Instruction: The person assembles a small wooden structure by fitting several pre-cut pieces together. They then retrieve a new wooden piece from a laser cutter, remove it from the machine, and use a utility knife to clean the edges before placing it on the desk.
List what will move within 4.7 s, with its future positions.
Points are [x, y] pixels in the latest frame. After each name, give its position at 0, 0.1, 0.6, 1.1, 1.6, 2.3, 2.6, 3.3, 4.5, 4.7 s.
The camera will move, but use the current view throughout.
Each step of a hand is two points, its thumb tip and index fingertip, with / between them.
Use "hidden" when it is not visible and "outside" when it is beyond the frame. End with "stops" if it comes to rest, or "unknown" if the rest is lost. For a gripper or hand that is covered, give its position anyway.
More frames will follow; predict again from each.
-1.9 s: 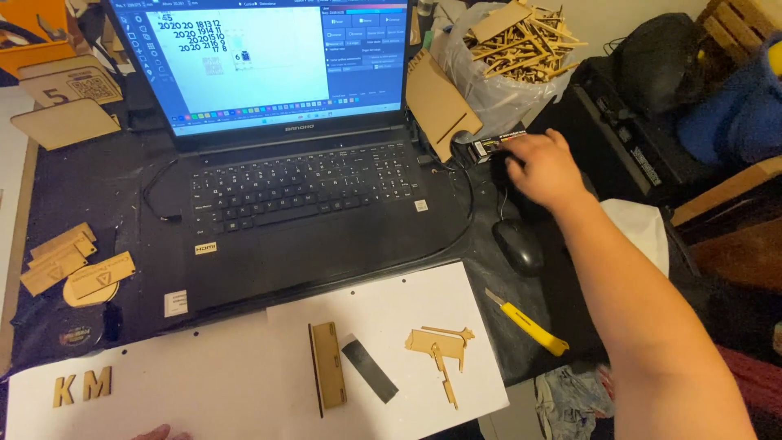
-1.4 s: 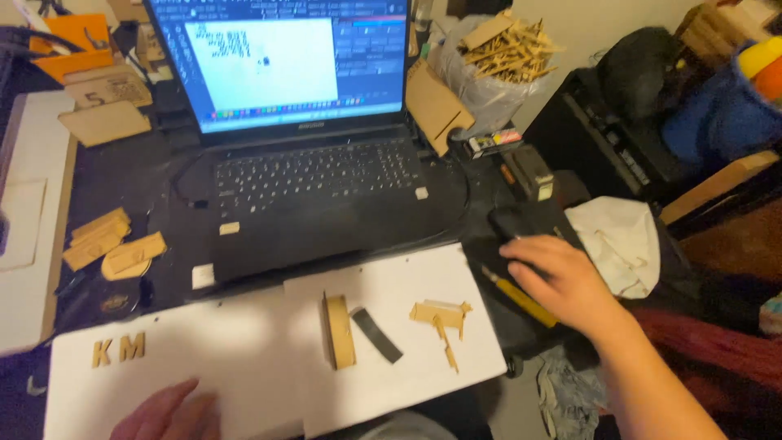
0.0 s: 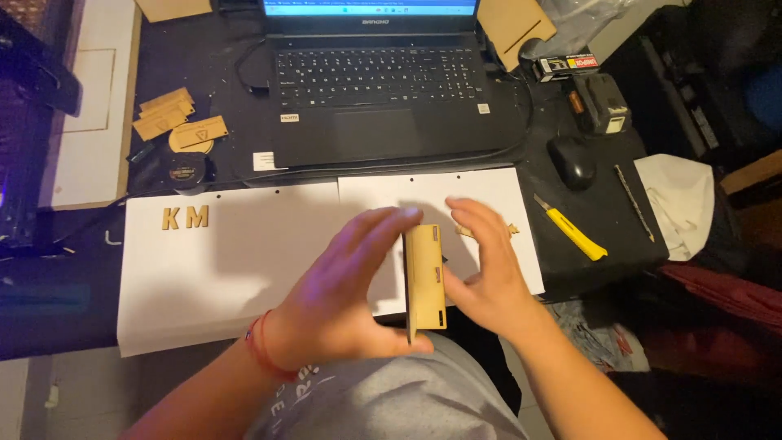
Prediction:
slotted wooden stand: [423, 279] [426, 280] [438, 275] [442, 288] [447, 306] [446, 320] [449, 330] [492, 349] stops
left hand: [427, 355]/[412, 217] [431, 356]/[424, 244] [425, 314]/[446, 270] [452, 361]/[447, 254] [452, 376]/[450, 262] [446, 351]/[447, 280] [439, 352]/[459, 294] [441, 377]/[437, 258] [418, 317]/[440, 306] [414, 313]/[442, 305]
right hand: [437, 261]/[449, 220] [447, 264]/[438, 231] [434, 261]/[428, 253] [450, 274]/[439, 259] [458, 288]/[443, 266] [457, 305]/[460, 285] [464, 329]/[464, 309] [549, 322]/[538, 317] [526, 309]/[534, 288] [527, 293]/[539, 298]

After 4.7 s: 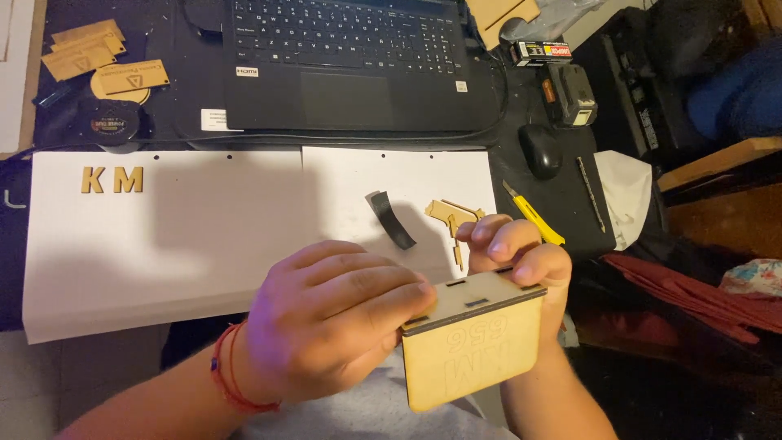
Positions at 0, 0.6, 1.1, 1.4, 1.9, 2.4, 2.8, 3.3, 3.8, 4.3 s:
slotted wooden stand: [472, 336] [453, 308] [463, 317] [467, 315] [462, 317] [456, 312] [454, 313] [453, 293] [402, 287] [385, 286]
left hand: [394, 303]/[425, 295] [462, 339]/[445, 268] [451, 348]/[447, 281] [446, 336]/[440, 278] [449, 340]/[440, 286] [446, 337]/[439, 282] [436, 346]/[431, 284] [421, 348]/[405, 230] [381, 349]/[391, 356] [375, 356]/[374, 262]
right hand: [507, 282]/[519, 288] [523, 328]/[505, 332] [547, 311]/[535, 327] [550, 352]/[555, 322] [471, 366]/[494, 282] [465, 344]/[488, 282] [477, 355]/[509, 287] [482, 349]/[528, 305] [460, 331]/[468, 338] [399, 272]/[400, 265]

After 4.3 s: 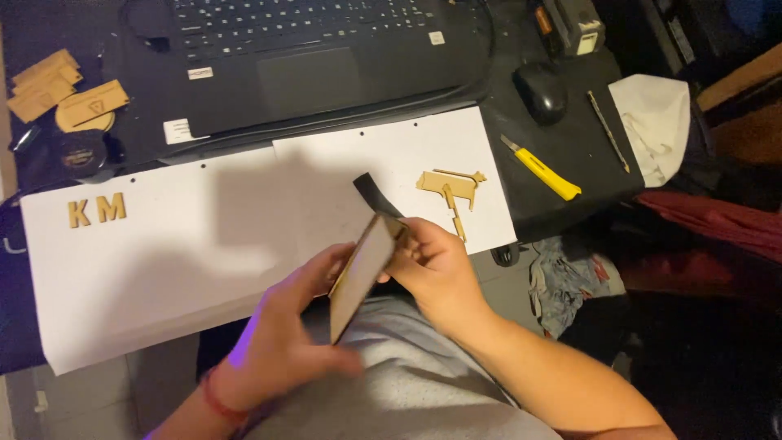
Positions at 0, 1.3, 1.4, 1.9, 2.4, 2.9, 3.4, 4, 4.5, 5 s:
slotted wooden stand: [369, 274] [339, 196] [337, 196] [338, 208] [338, 216] [338, 218] [339, 221] [345, 224] stops
thin wooden scrap stick: [461, 174] [464, 152] [459, 154] [382, 235] [378, 253] [363, 261] [359, 250] [375, 265] [373, 269] [373, 275]
left hand: [361, 350]/[355, 250] [331, 228]/[338, 171] [340, 233]/[339, 172] [354, 246]/[342, 182] [362, 264]/[338, 187] [361, 273]/[335, 189] [361, 280]/[335, 192] [373, 282]/[337, 190] [370, 288]/[337, 190] [363, 287]/[332, 193]
right hand: [385, 256]/[385, 248] [480, 169]/[479, 166] [482, 171]/[477, 169] [397, 276]/[391, 250] [384, 278]/[377, 249] [367, 273]/[364, 256] [365, 268]/[363, 251] [376, 274]/[376, 265] [372, 284]/[371, 264] [370, 288]/[369, 266]

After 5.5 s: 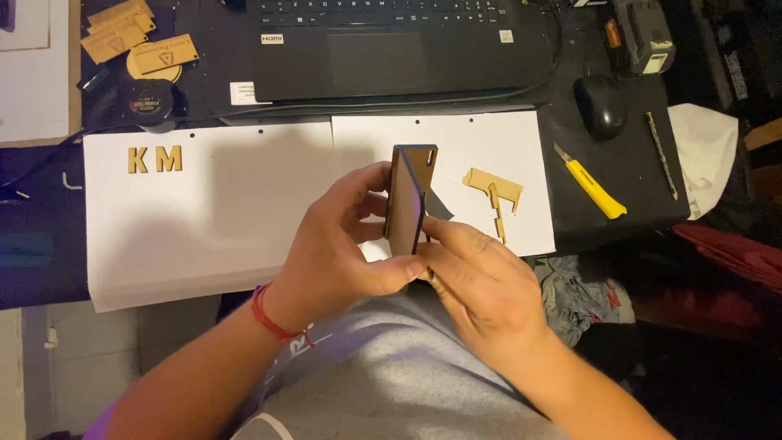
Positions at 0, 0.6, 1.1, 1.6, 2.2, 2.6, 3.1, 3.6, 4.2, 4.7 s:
slotted wooden stand: [409, 204] [411, 211] [408, 208] [417, 226] [421, 251] [418, 228] [365, 177] [397, 189] [397, 204] [385, 182]
thin wooden scrap stick: [426, 241] [427, 241] [425, 239] [436, 260] [443, 262] [444, 252] [466, 247] [442, 247] [428, 263] [419, 262]
left hand: [421, 266]/[404, 173] [421, 271]/[413, 183] [423, 265]/[409, 179] [423, 285]/[409, 189] [411, 290]/[413, 211] [433, 271]/[410, 196] [373, 230]/[353, 153] [412, 250]/[395, 162] [412, 275]/[384, 168] [393, 245]/[378, 156]
right hand: [428, 270]/[423, 248] [430, 265]/[426, 247] [426, 269]/[421, 248] [454, 237]/[423, 241] [437, 244]/[441, 273] [434, 229]/[435, 254] [459, 237]/[454, 258] [440, 231]/[429, 253] [417, 230]/[427, 260] [410, 247]/[422, 276]

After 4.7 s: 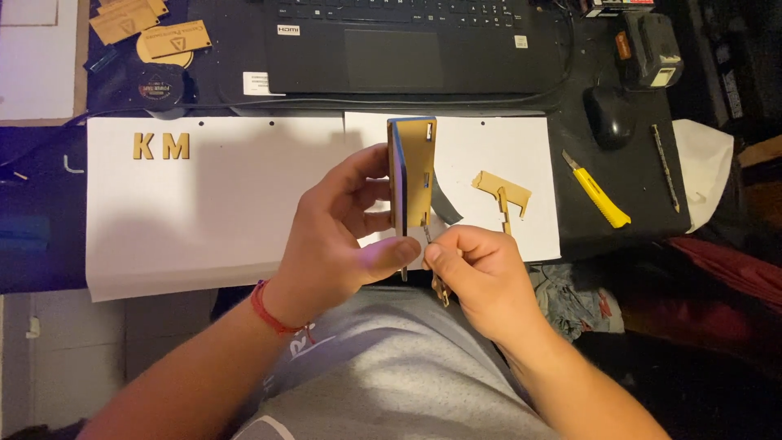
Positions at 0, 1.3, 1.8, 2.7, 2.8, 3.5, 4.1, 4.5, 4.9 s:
slotted wooden stand: [412, 180] [395, 182] [412, 203] [405, 184] [404, 185] [390, 216] [398, 229] [411, 241] [410, 243]
thin wooden scrap stick: [435, 263] [422, 245] [434, 259] [444, 278] [452, 270] [619, 91] [471, 252] [482, 262] [484, 273]
left hand: [420, 244]/[404, 153] [399, 250]/[384, 152] [422, 280]/[398, 166] [417, 257]/[397, 157] [406, 250]/[396, 159] [341, 190]/[425, 180] [349, 192]/[452, 198] [357, 203]/[461, 222] [358, 210]/[453, 221]
right hand: [427, 247]/[437, 277] [424, 251]/[431, 273] [431, 241]/[433, 269] [441, 270]/[453, 299] [447, 263]/[454, 288] [618, 123]/[600, 138] [489, 257]/[478, 267] [497, 265]/[502, 285] [496, 279]/[496, 295]

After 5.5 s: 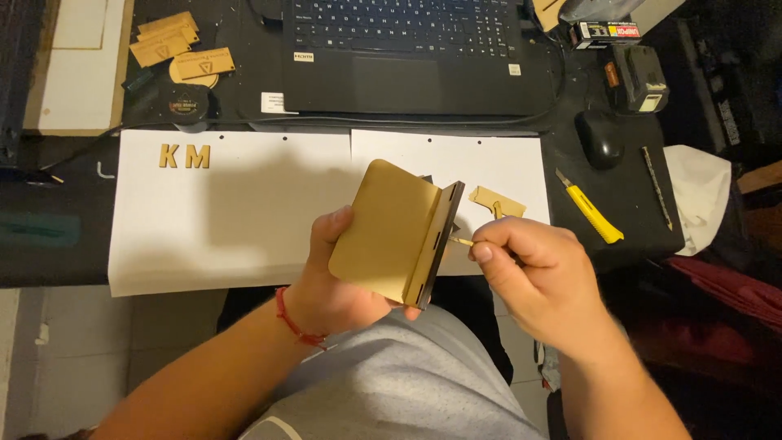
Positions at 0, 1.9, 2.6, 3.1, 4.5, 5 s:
slotted wooden stand: [396, 233] [306, 208] [319, 200] [364, 197] [401, 214] [401, 214]
thin wooden scrap stick: [466, 242] [506, 184] [499, 183] [497, 183] [497, 183] hidden
left hand: [351, 205]/[431, 205] [258, 208]/[309, 191] [287, 206]/[313, 180] [348, 185]/[371, 174] [263, 363]/[261, 370] unknown
right hand: [480, 247]/[482, 267] [513, 191]/[508, 192] [509, 194]/[502, 188] [479, 215]/[475, 198] [483, 292]/[468, 283] unknown

